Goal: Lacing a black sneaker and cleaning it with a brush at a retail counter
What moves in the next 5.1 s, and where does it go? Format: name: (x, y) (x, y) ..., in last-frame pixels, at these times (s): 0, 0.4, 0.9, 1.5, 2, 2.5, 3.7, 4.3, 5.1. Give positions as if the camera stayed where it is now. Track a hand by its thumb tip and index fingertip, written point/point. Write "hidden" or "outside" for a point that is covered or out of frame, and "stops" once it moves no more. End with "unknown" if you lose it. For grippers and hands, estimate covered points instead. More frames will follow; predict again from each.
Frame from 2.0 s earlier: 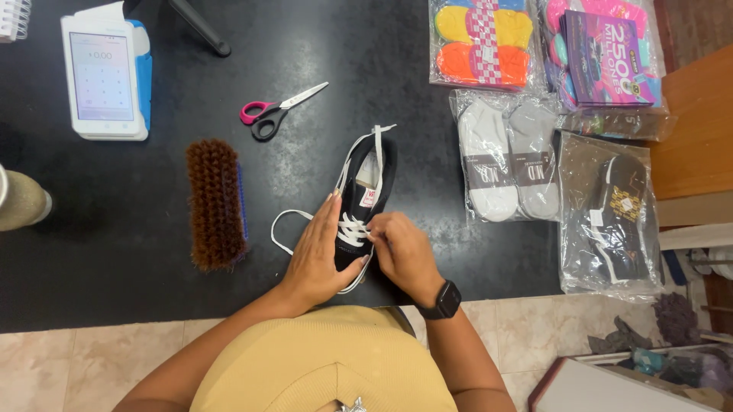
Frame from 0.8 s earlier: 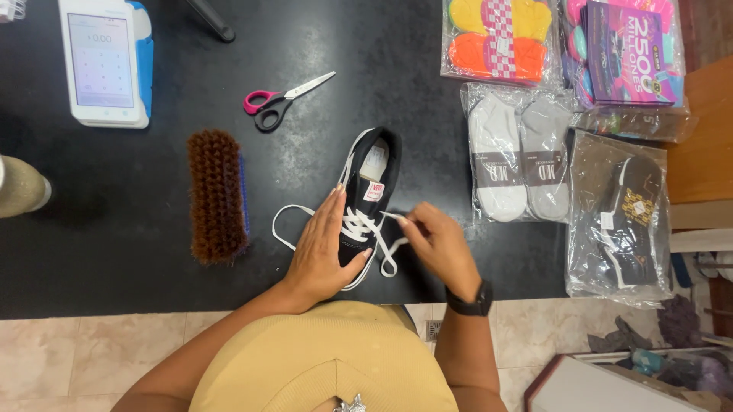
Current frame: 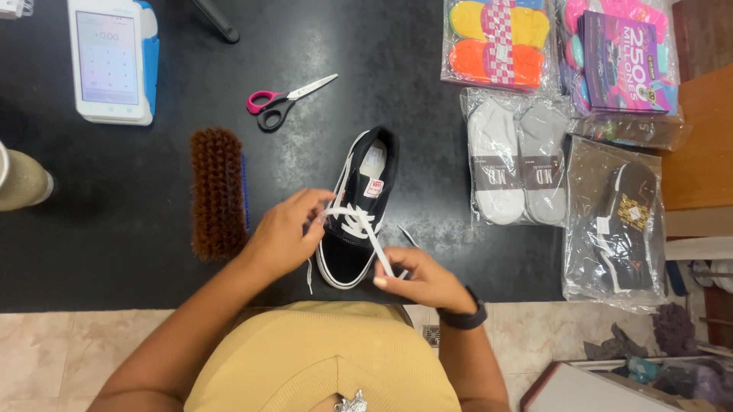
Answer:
white shoelace: (357, 220) (370, 185) (366, 195) (367, 189) (368, 186) (367, 192) (341, 223) (342, 220) (356, 223)
left hand: (323, 224)/(335, 198) (372, 176)/(381, 114) (347, 217)/(351, 211) (351, 216)/(349, 208) (361, 223)/(361, 211) (349, 228)/(341, 214) (278, 247)/(262, 246) (274, 220)/(261, 228) (371, 276)/(347, 182)
right hand: (372, 280)/(379, 280) (390, 174)/(377, 130) (398, 130)/(406, 105) (331, 252)/(377, 175) (332, 251)/(375, 188) (332, 249)/(370, 202) (338, 250)/(363, 205) (337, 251)/(363, 206) (369, 220)/(370, 217)

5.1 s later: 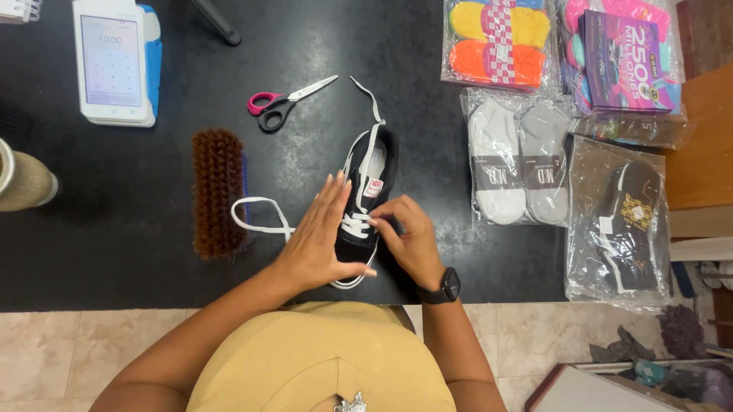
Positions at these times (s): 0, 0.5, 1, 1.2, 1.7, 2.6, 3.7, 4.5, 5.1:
white shoelace: (356, 223) (354, 229) (358, 231) (358, 230) (361, 229) (359, 229) (355, 225) (369, 173) (369, 186)
left hand: (372, 275)/(347, 182) (367, 249)/(338, 187) (370, 249)/(337, 187) (370, 249)/(338, 188) (370, 249)/(337, 188) (369, 248)/(337, 187) (319, 225)/(320, 213) (308, 186)/(314, 181) (352, 224)/(351, 216)
right hand: (369, 221)/(371, 217) (369, 238)/(375, 235) (396, 241)/(398, 237) (399, 229)/(402, 223) (402, 245)/(413, 251) (418, 238)/(426, 247) (393, 251)/(399, 258) (396, 112)/(403, 111) (330, 255)/(389, 187)

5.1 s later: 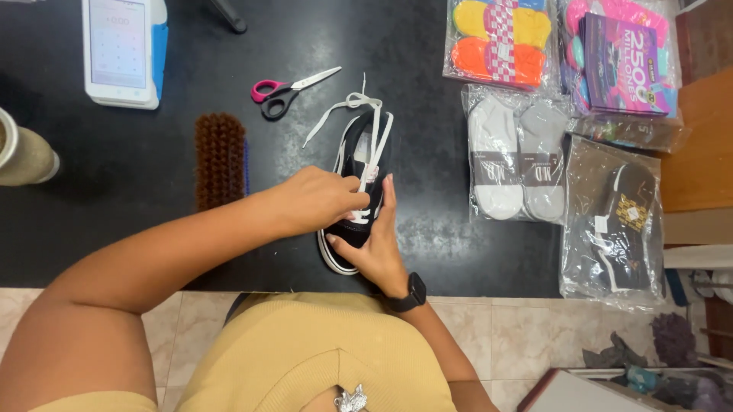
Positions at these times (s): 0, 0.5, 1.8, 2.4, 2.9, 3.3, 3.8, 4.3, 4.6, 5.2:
white shoelace: (369, 175) (371, 175) (349, 206) (356, 203) (354, 203) (358, 203) stops
left hand: (351, 212)/(351, 205) (357, 213)/(351, 205) (293, 212)/(286, 216) (337, 200)/(329, 196) (339, 228)/(323, 159) (369, 237)/(347, 164) (367, 230)/(345, 168) stops
right hand: (329, 241)/(389, 176) (331, 224)/(387, 164) (334, 224)/(377, 171) (332, 223)/(363, 174) (373, 214)/(388, 184) (367, 204)/(372, 202) (367, 219)/(375, 214) (385, 231)/(400, 224) (409, 217)/(410, 213) (368, 205)/(381, 207)

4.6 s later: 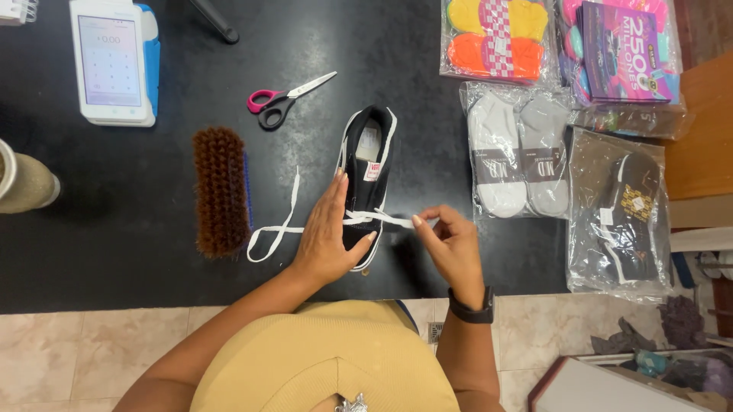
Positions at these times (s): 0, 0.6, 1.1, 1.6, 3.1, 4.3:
white shoelace: (362, 217) (359, 217) (363, 219) (357, 218) (377, 229) (365, 142)
left hand: (372, 234)/(345, 176) (371, 236)/(346, 178) (371, 236)/(343, 178) (371, 236)/(345, 180) (369, 234)/(364, 184) (339, 156)/(320, 123)
right hand: (412, 222)/(413, 217) (371, 212)/(384, 213) (426, 247)/(439, 255) (370, 214)/(382, 217) (414, 207)/(413, 221) (366, 70)/(361, 65)

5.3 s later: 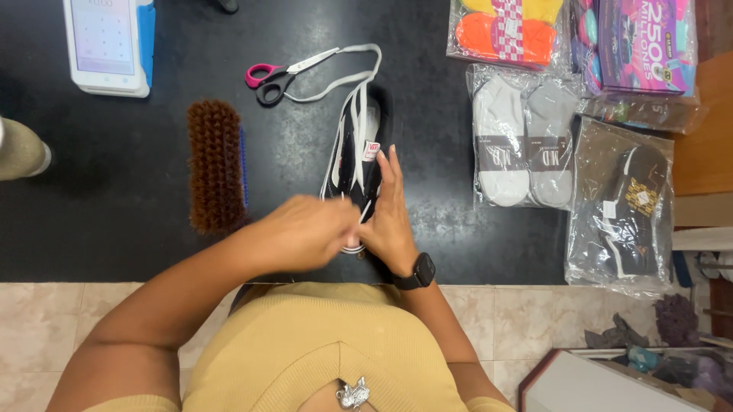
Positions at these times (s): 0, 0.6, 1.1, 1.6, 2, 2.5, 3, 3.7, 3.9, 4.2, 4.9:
white shoelace: (357, 160) (337, 216) (337, 209) (331, 197) (330, 169) (364, 178) (374, 173) (366, 173) (345, 194) (339, 195) (301, 185)
left hand: (349, 241)/(340, 237) (346, 214)/(324, 206) (342, 218)/(329, 207) (321, 189)/(311, 191) (314, 178)/(321, 111) (337, 195)/(330, 184) (348, 165)/(374, 151) (352, 147)/(345, 143) (347, 199)/(329, 188) (341, 200)/(330, 198) (277, 184)/(271, 192)
right hand: (332, 229)/(379, 152) (334, 216)/(380, 149) (338, 226)/(380, 150) (362, 203)/(361, 178) (364, 164)/(359, 158) (390, 68)/(381, 69) (434, 85)/(431, 87) (392, 56)/(394, 34) (407, 102)/(448, 30) (355, 248)/(386, 168) (337, 213)/(391, 158)

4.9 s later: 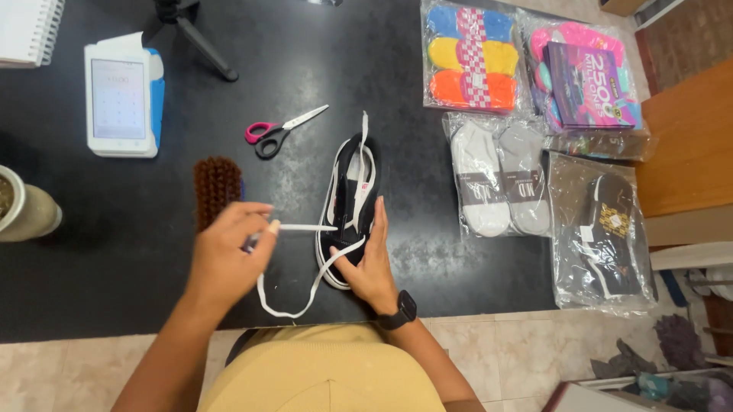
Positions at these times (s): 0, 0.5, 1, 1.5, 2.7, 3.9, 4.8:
white shoelace: (298, 229) (261, 208) (263, 211) (262, 224) (279, 251) (281, 257) (279, 257)
left hand: (276, 229)/(271, 237) (176, 184)/(181, 193) (331, 225)/(335, 200) (333, 230)/(328, 228) (363, 262)/(339, 193) (365, 257)/(354, 198) (365, 259)/(355, 197)
right hand: (332, 253)/(380, 199) (336, 245)/(380, 198) (335, 248)/(381, 194) (335, 246)/(382, 196) (367, 242)/(367, 238) (400, 262)/(411, 265) (365, 242)/(377, 247)

